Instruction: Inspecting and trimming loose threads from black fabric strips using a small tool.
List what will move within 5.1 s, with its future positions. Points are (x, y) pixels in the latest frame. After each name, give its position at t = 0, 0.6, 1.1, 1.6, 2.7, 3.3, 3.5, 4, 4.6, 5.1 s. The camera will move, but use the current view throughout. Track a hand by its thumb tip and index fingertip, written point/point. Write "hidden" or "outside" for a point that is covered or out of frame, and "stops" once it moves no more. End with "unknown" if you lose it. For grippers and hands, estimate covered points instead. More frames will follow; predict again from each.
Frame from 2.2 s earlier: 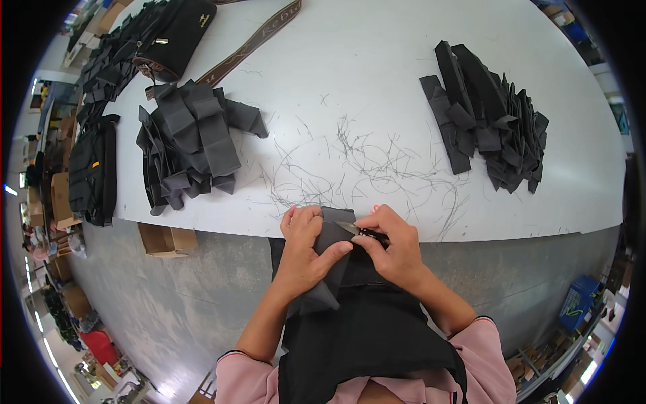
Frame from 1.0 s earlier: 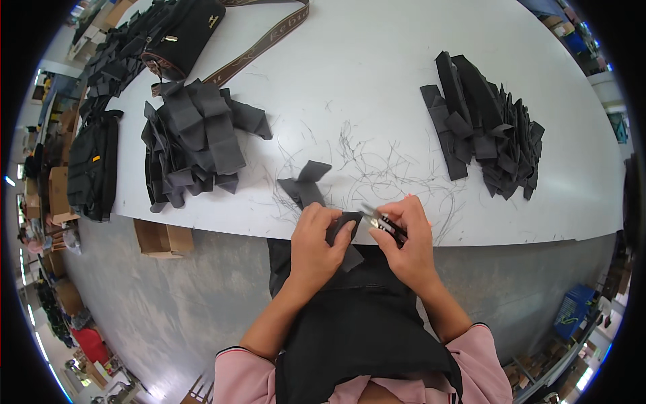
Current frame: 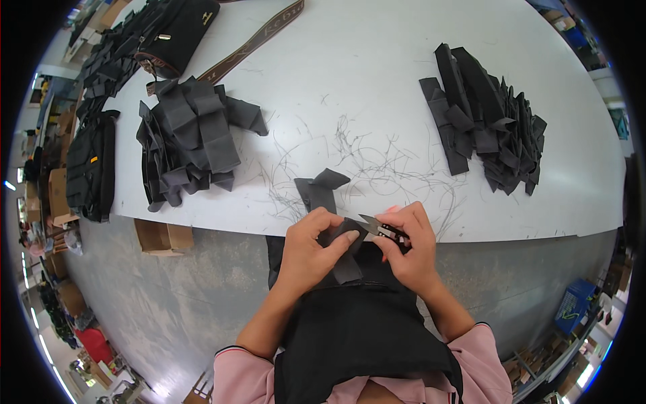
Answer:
small black thread snips with orange loop: (385, 230) (375, 231) (387, 236) (377, 234) (390, 246) (384, 252) (377, 250) (372, 248) (370, 249) (379, 246)
black fabric strip with gray flaps: (329, 222) (339, 229) (340, 229) (341, 230) (340, 224) (344, 229) (349, 232) (354, 235) (354, 236) (356, 231)
left hand: (352, 234)/(341, 227) (356, 240)/(348, 235) (350, 230)/(345, 229) (351, 228)/(345, 228) (333, 202)/(337, 213) (338, 207)/(340, 216) (341, 207)/(345, 217) (346, 213)/(350, 222) (348, 216)/(349, 224) (350, 209)/(350, 219)
right hand: (377, 235)/(380, 218) (374, 241)/(373, 222) (390, 244)/(390, 225) (382, 243)/(383, 225) (381, 251)/(385, 233) (379, 256)/(383, 239) (377, 255)/(378, 241) (374, 253)/(378, 243) (371, 257)/(376, 245) (367, 247)/(375, 242)

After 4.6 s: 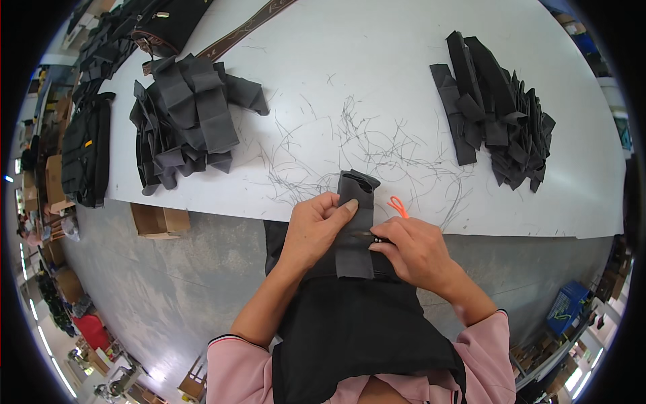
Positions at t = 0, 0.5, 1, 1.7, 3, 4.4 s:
small black thread snips with orange loop: (374, 237) (383, 235) (430, 155) (464, 80) (406, 156) (386, 208)
black fabric strip with gray flaps: (356, 223) (359, 218) (328, 161) (171, 123) (158, 129) (158, 129)
black fabric strip with gray flaps: (462, 69) (462, 69) (462, 69) (464, 63) (380, 161) (346, 213)
left hand: (352, 202)/(353, 211) (354, 195)/(354, 205) (334, 186)/(339, 174) (151, 124)/(149, 116) (359, 165)/(367, 145) (340, 166)/(339, 194)
right hand: (375, 246)/(381, 234) (371, 235)/(379, 230) (410, 207)/(401, 208) (460, 88)/(471, 84) (398, 164)/(392, 137) (387, 212)/(384, 191)

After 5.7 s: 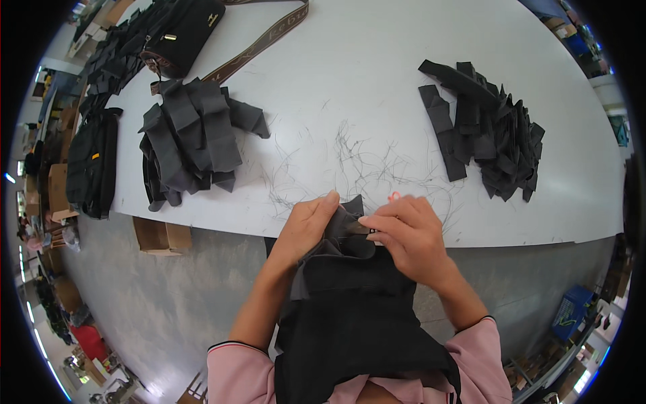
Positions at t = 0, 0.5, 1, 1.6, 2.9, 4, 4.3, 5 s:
small black thread snips with orange loop: (367, 231) (360, 240) (358, 242) (376, 258) (367, 235) (352, 245) (354, 255) (352, 259)
black fabric strip with gray flaps: (328, 242) (325, 260) (326, 262) (329, 254) (332, 194) (315, 187) (315, 189) (320, 192)
left hand: (332, 191)/(340, 218) (342, 204)/(345, 237) (349, 209)/(347, 240) (345, 203)/(339, 231) (340, 228)/(322, 199) (307, 191)/(333, 185) (291, 188)/(331, 183) (291, 190)/(334, 187)
right hand: (376, 234)/(372, 220) (374, 241)/(364, 234) (371, 242)/(363, 237) (377, 249)/(369, 248) (374, 245)/(370, 224) (343, 252)/(349, 235) (351, 259)/(356, 243) (353, 263)/(355, 251)

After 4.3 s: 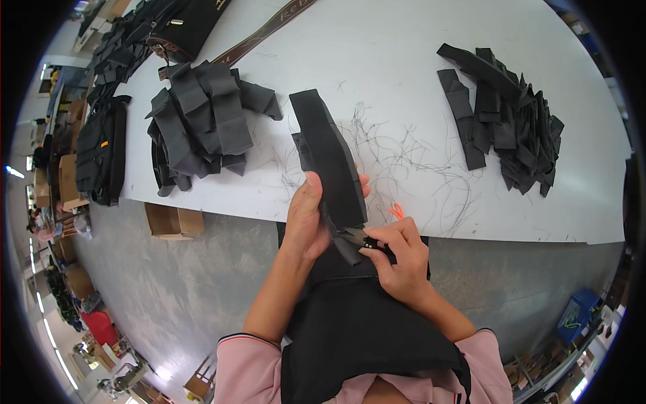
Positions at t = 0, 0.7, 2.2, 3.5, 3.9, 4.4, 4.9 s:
small black thread snips with orange loop: (369, 242) (367, 247) (392, 220) (355, 231) (347, 231) (372, 223) (353, 230)
black fabric strip with gray flaps: (330, 172) (335, 176) (338, 177) (341, 193) (339, 195) (349, 198) (330, 199)
left hand: (305, 170)/(347, 166) (304, 172)/(349, 171) (317, 183)/(346, 178) (340, 199)/(369, 193) (340, 198)/(366, 191) (324, 193)/(354, 204) (328, 196)/(367, 193)
right hand: (366, 247)/(371, 230) (368, 251)/(370, 239) (384, 228)/(390, 210) (351, 237)/(358, 220) (352, 233)/(351, 224) (349, 227)/(358, 201) (348, 239)/(351, 215)

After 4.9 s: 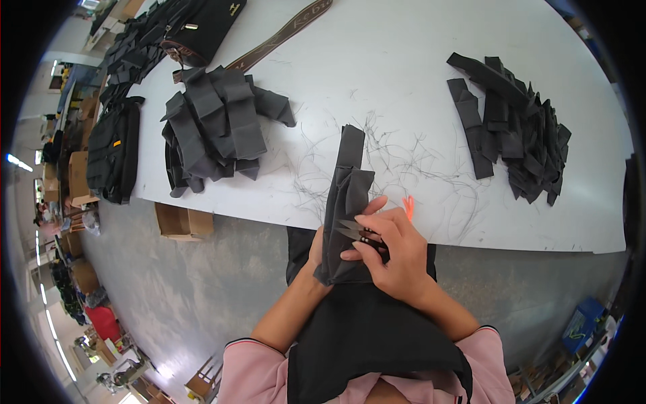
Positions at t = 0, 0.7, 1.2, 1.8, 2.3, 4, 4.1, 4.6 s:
small black thread snips with orange loop: (364, 235) (379, 249) (409, 224) (410, 214) (401, 215) (425, 209) (420, 209) (419, 211)
black fabric strip with gray flaps: (343, 204) (354, 206) (354, 201) (364, 214) (368, 218) (364, 245) (365, 246) (368, 219)
left hand: (341, 202)/(379, 200) (341, 202)/(364, 204) (354, 206)/(355, 185) (363, 215)/(363, 187) (368, 223)/(368, 194) (381, 221)/(389, 194) (379, 223)/(390, 196) (377, 234)/(390, 201)
right hand: (360, 244)/(363, 221) (359, 248)/(371, 223) (398, 231)/(408, 211) (409, 218)/(414, 203) (403, 220)/(406, 200) (416, 211)/(425, 195) (411, 214)/(417, 198) (421, 218)/(414, 207)

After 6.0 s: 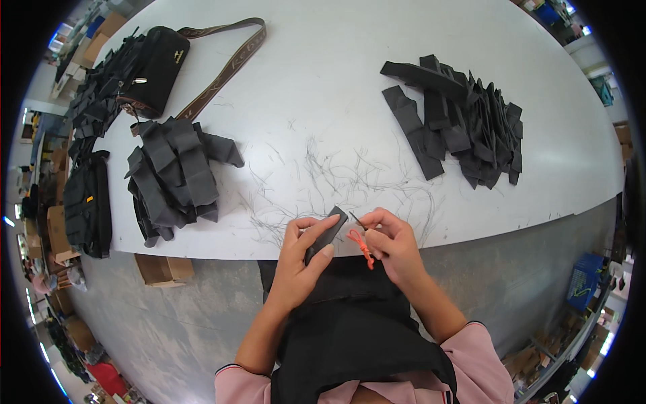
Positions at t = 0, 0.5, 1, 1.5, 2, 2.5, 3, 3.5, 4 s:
small black thread snips with orange loop: (361, 224) (365, 215) (341, 191) (359, 233) (361, 234) (352, 231) (352, 236) (360, 236) (342, 260)
black fabric strip with gray flaps: (319, 242) (322, 244) (335, 271) (318, 253) (323, 252) (324, 253) (327, 256) (327, 250) (330, 227)
left hand: (329, 251)/(334, 219) (331, 248)/(338, 220) (329, 264)/(333, 231) (305, 231)/(328, 226) (318, 232)/(333, 228) (315, 234)/(332, 223) (318, 239)/(332, 225) (318, 236)/(330, 221) (317, 228)/(326, 221)
right hand: (362, 239)/(357, 229) (358, 227)/(365, 211) (328, 203)/(331, 205) (346, 239)/(350, 224) (361, 237)/(361, 224) (353, 235)/(352, 219) (350, 240)/(348, 223) (355, 242)/(359, 223) (342, 252)/(336, 241)

